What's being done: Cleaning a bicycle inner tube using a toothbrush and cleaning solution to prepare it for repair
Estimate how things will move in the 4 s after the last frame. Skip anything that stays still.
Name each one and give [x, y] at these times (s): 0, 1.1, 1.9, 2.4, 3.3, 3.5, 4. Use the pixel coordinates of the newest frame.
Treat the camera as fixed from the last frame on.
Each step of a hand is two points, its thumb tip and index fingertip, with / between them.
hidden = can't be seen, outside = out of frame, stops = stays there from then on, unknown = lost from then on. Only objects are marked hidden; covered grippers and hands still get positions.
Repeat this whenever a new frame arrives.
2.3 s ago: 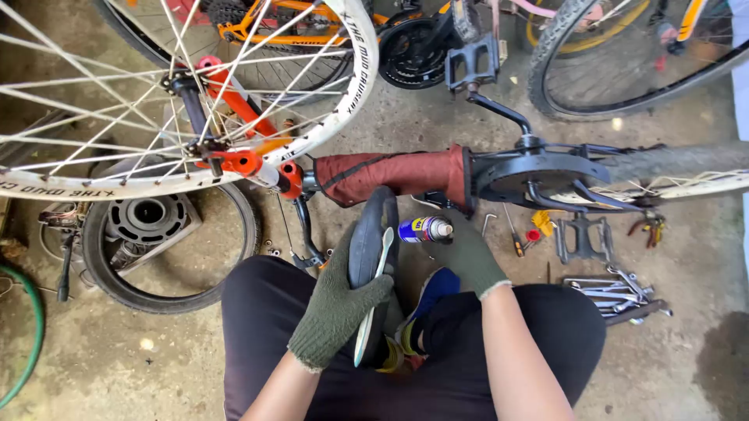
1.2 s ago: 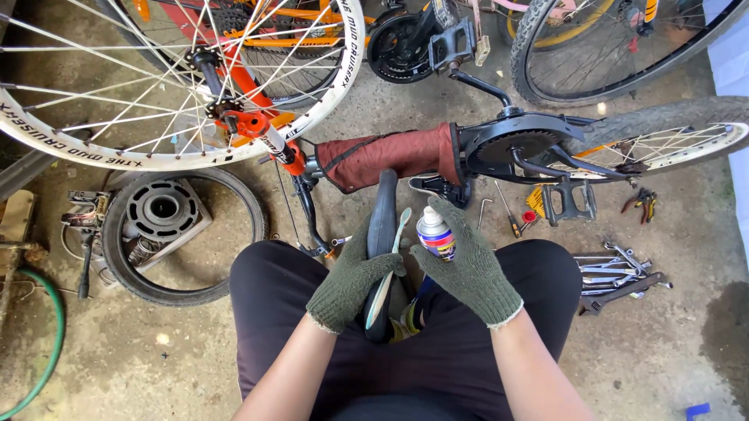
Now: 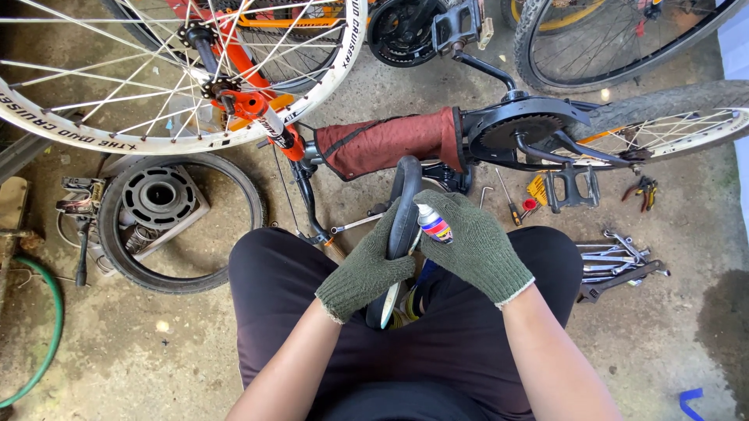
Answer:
black rubber inner tube: [403, 222] [403, 224] [386, 240] [388, 254] [369, 268] [366, 271] [362, 264]
white and teal toothbrush: [399, 276] [398, 273] [396, 288] [397, 302] [387, 272] [403, 260] [392, 255]
blue and yellow WD-40 spray can: [434, 226] [441, 221] [447, 225] [446, 235] [403, 263] stops
left hand: [423, 271]/[407, 206] [422, 266]/[407, 206] [404, 291]/[394, 223] [405, 305]/[401, 235] [390, 290]/[379, 242] [353, 240]/[377, 239] [340, 238]/[372, 252]
right hand: [423, 242]/[424, 198] [429, 236]/[440, 184] [442, 223]/[457, 210] [447, 244]/[461, 222] [399, 316]/[394, 270] [406, 292]/[410, 257] [409, 280]/[399, 254]

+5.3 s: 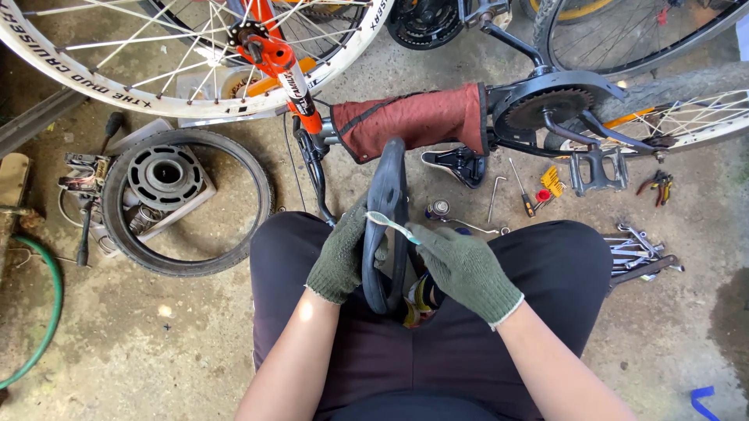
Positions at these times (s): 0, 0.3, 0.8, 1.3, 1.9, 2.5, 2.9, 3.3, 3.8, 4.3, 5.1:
white and teal toothbrush: [408, 235] [414, 212] [403, 232] [410, 234] [421, 207] [404, 230] [413, 217] [413, 206] [404, 203] [399, 213] [394, 246]
left hand: [358, 213]/[385, 205] [363, 205]/[392, 198] [359, 205]/[375, 185] [324, 200]/[380, 195] [328, 196]/[385, 189] [334, 203]/[380, 187] [338, 206]/[380, 199] [342, 205]/[385, 192] [331, 199]/[385, 193] [339, 196]/[376, 183] [318, 201]/[358, 188]
right hand: [425, 253]/[409, 227] [423, 241]/[424, 216] [416, 249]/[403, 222] [424, 248]/[422, 228] [428, 231]/[426, 208] [420, 245]/[425, 218] [424, 239]/[423, 211] [420, 235]/[421, 211] [394, 240]/[403, 216] [405, 250]/[409, 227] [406, 271]/[405, 254]

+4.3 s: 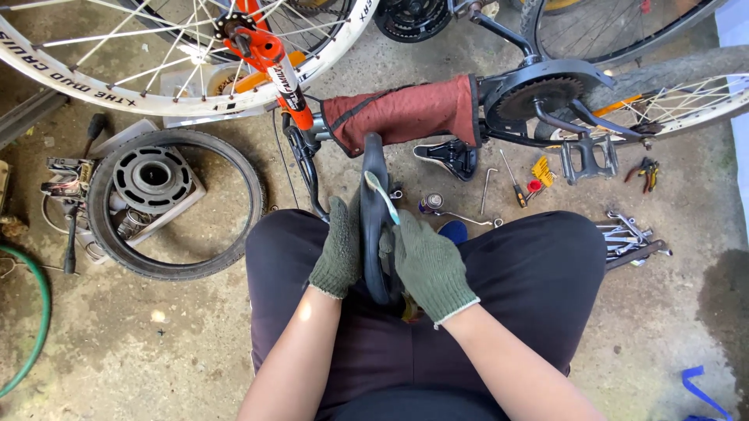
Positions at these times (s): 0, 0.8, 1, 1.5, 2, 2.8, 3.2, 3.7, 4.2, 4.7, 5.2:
black rubber inner tube: [371, 219] [362, 215] [372, 221] [374, 223] [382, 223] [371, 221] [381, 223] [375, 222] [383, 218] [387, 233] [381, 224]
white and teal toothbrush: [391, 209] [387, 243] [398, 214] [398, 208] [407, 220] [395, 219] [405, 205] [404, 230] [400, 212] [414, 253] [408, 237]
left hand: [330, 194]/[367, 180] [309, 200]/[349, 186] [331, 199]/[366, 186] [344, 191]/[384, 180] [342, 191]/[383, 183] [324, 202]/[365, 188] [357, 195]/[386, 184] [342, 203]/[367, 192] [382, 235]/[366, 206] [348, 182]/[390, 178] [342, 166]/[381, 168]
right hand: [397, 247]/[401, 224] [399, 267]/[398, 251] [401, 231]/[416, 210] [408, 229]/[409, 216] [416, 241]/[415, 226] [402, 240]/[409, 215] [400, 229]/[409, 214] [412, 245]/[412, 228] [389, 237]/[391, 226] [387, 274]/[395, 266] [418, 262]/[419, 240]

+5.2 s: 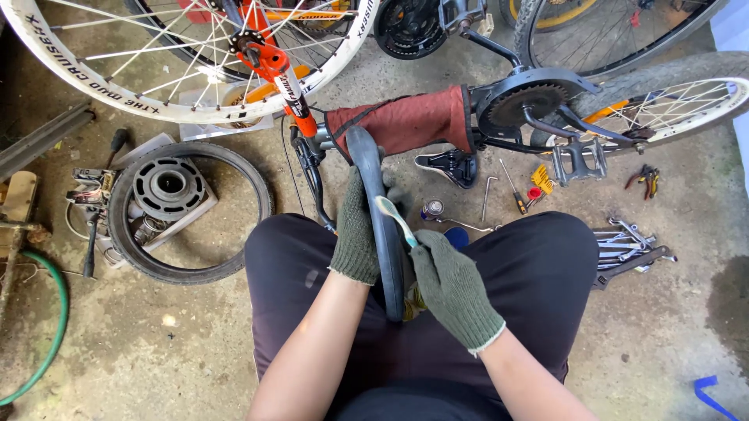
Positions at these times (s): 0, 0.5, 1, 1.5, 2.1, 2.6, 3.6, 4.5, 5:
black rubber inner tube: [382, 222] [377, 214] [379, 222] [390, 225] [387, 211] [386, 208] [381, 207] [382, 207] [389, 208]
white and teal toothbrush: [406, 233] [405, 247] [404, 244] [404, 214] [403, 209] [406, 220] [398, 236] [398, 226] [406, 211]
left hand: [344, 168]/[380, 169] [340, 160]/[389, 148] [322, 181]/[387, 162] [334, 184]/[387, 167] [354, 190]/[392, 170] [364, 194]/[383, 191] [361, 200]/[366, 195] [380, 217]/[371, 202] [387, 224]/[375, 203]
right hand: [415, 256]/[417, 236] [416, 271]/[419, 258] [415, 271]/[418, 260] [413, 248]/[417, 240] [412, 243]/[416, 231] [415, 245]/[421, 247] [406, 265]/[416, 268] [404, 252]/[414, 253] [407, 254]/[415, 256]

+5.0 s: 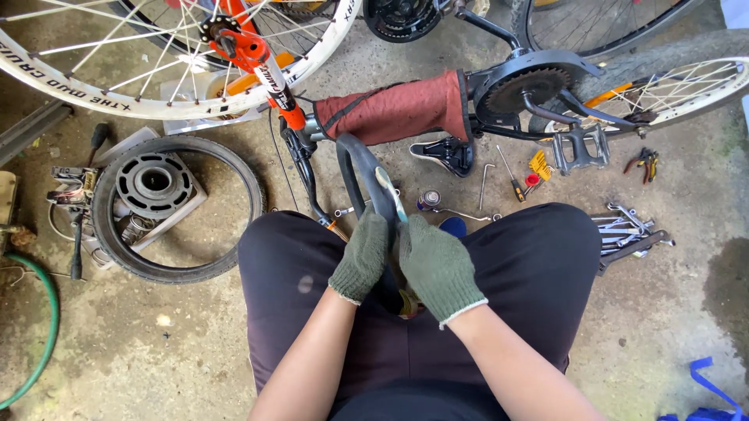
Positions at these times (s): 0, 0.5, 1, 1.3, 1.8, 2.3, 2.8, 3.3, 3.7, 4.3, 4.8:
black rubber inner tube: [380, 201] [375, 201] [368, 200] [379, 207] [375, 203] [356, 208] [367, 207] [353, 207] [360, 201] stops
white and teal toothbrush: [398, 206] [394, 211] [392, 232] [392, 204] [398, 234] [387, 255] [396, 241] [394, 259] [385, 221] [392, 232] [384, 222]
left hand: [379, 218]/[366, 196] [378, 217]/[365, 191] [382, 220]/[371, 190] [367, 210]/[377, 194] [352, 193]/[367, 196] [330, 191]/[351, 173] [348, 190]/[367, 184] [318, 181]/[341, 175] [347, 190]/[370, 178] [371, 182]/[378, 185] [340, 188]/[374, 192]
right hand: [399, 250]/[408, 252] [398, 262]/[408, 266] [399, 268]/[409, 270] [403, 257]/[412, 260] [405, 255]/[415, 260] [395, 276]/[406, 280] [406, 265]/[412, 264] [403, 283]/[414, 285] [393, 238]/[408, 246] [402, 261]/[407, 257] [392, 244]/[406, 251]

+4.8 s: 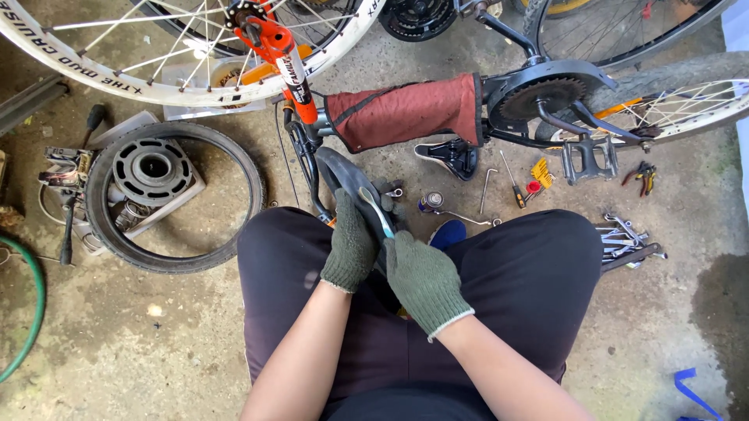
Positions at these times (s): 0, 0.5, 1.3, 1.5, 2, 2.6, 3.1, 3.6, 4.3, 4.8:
white and teal toothbrush: [384, 223] [388, 228] [392, 235] [387, 214] [394, 234] [395, 241] [383, 239] [383, 228] [390, 242] [387, 240]
left hand: [342, 187]/[376, 193] [353, 185]/[371, 186] [350, 188]/[363, 185] [367, 190]/[379, 187] [341, 179]/[364, 176] [337, 184]/[368, 183] [339, 185]/[365, 188] [345, 188]/[372, 188] [351, 190]/[359, 199] [365, 200]/[372, 198]
right hand: [391, 245]/[405, 253] [395, 245]/[410, 256] [400, 254]/[414, 262] [394, 239]/[408, 243] [398, 254]/[411, 260] [399, 262]/[413, 271] [392, 260]/[405, 268] [390, 247]/[404, 256] [396, 261]/[410, 271] [393, 258]/[406, 266]

